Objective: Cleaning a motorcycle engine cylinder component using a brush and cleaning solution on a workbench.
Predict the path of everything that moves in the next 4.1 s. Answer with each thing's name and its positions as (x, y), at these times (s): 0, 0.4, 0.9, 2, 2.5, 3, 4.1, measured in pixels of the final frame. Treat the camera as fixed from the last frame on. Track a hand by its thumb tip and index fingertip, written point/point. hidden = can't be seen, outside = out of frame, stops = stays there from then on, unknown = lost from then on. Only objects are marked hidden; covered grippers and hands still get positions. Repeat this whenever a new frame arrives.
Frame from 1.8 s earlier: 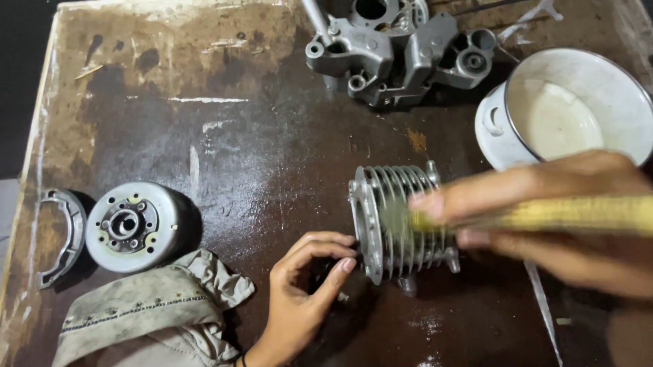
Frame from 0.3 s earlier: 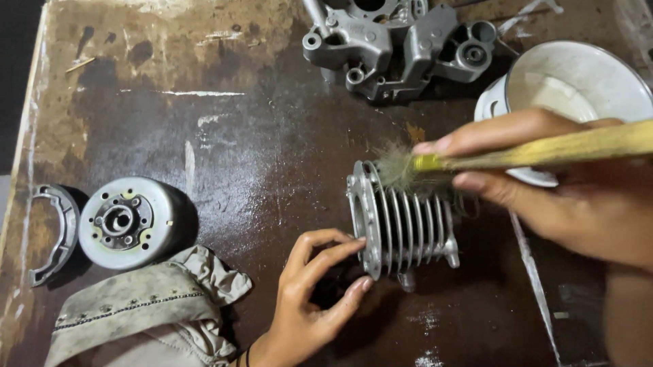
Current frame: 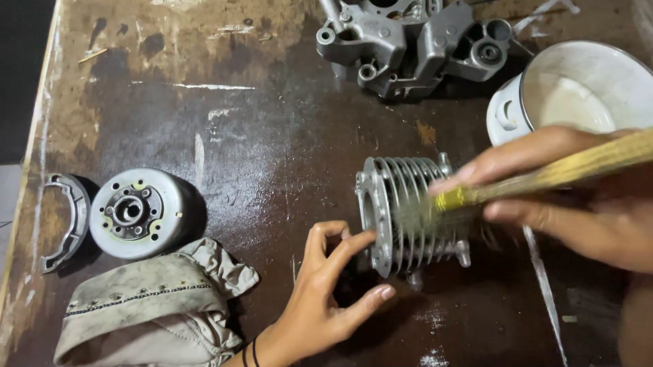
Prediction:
paintbrush with yellow handle: (510, 187) (511, 195) (513, 181) (512, 255) hidden hidden (523, 179)
left hand: (386, 297)/(371, 238) (382, 296)/(366, 246) (369, 285)/(359, 225) (374, 280)/(372, 236) (375, 281)/(373, 237) (378, 279)/(376, 235) (373, 280)/(371, 239)
right hand: (490, 218)/(472, 186) (481, 215)/(462, 185) (493, 213)/(477, 176) (515, 239)/(487, 226) unknown

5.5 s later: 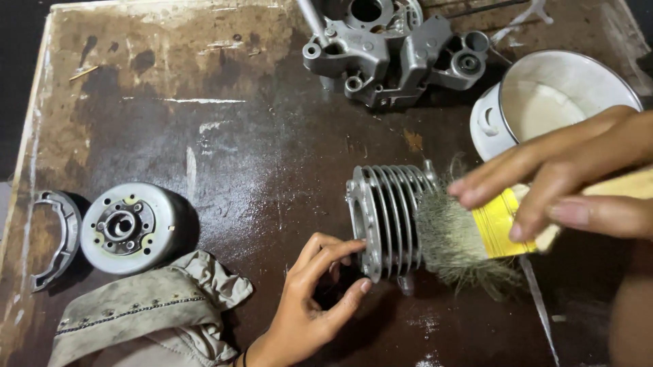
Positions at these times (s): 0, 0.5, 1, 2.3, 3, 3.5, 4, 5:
paintbrush with yellow handle: (531, 214) (543, 201) (545, 175) hidden hidden (536, 261) (531, 192) (543, 231)
right hand: (536, 197)/(522, 221) (557, 199)/(542, 202) (529, 230)/(519, 230) unknown

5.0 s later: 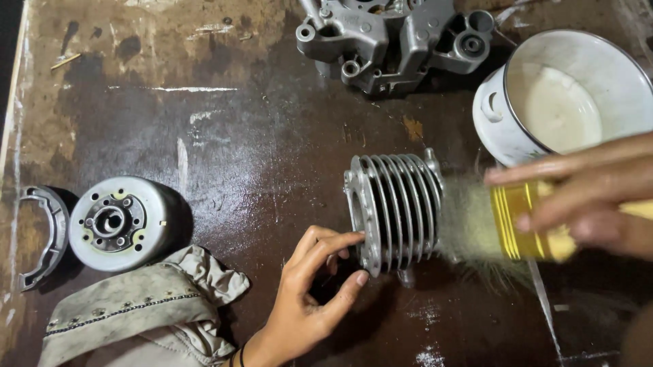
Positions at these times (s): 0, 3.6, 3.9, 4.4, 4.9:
paintbrush with yellow handle: (546, 219) (549, 227) (566, 206) (588, 196) (563, 181)
finned metal engine cylinder: (395, 213) (411, 221) (411, 221) (412, 214) (409, 213)
left hand: (362, 278)/(361, 238) (32, 322)/(29, 272) (372, 310)/(360, 184) (401, 285)/(391, 142) (395, 282)/(390, 149)
right hand: (551, 231)/(520, 225) (527, 249)/(510, 236) (533, 200)/(523, 199) (562, 212)/(541, 207) (542, 210)/(521, 199)

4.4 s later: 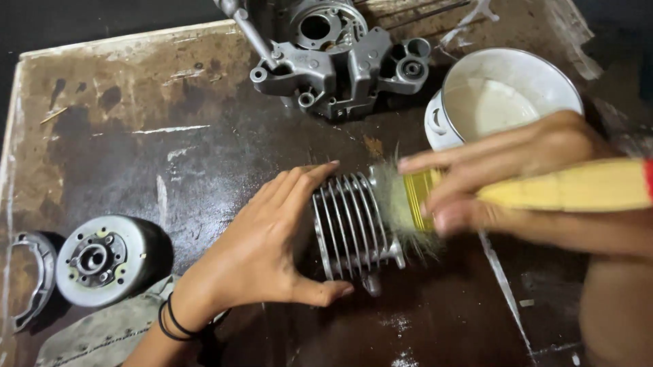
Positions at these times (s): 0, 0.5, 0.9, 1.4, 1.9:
paintbrush with yellow handle: (474, 198) (468, 185) (470, 235) (443, 189) (461, 271)
right hand: (453, 213)/(445, 210) (453, 212)/(440, 203) (465, 257)/(445, 244) (419, 264)/(413, 237) (465, 303)/(429, 251)

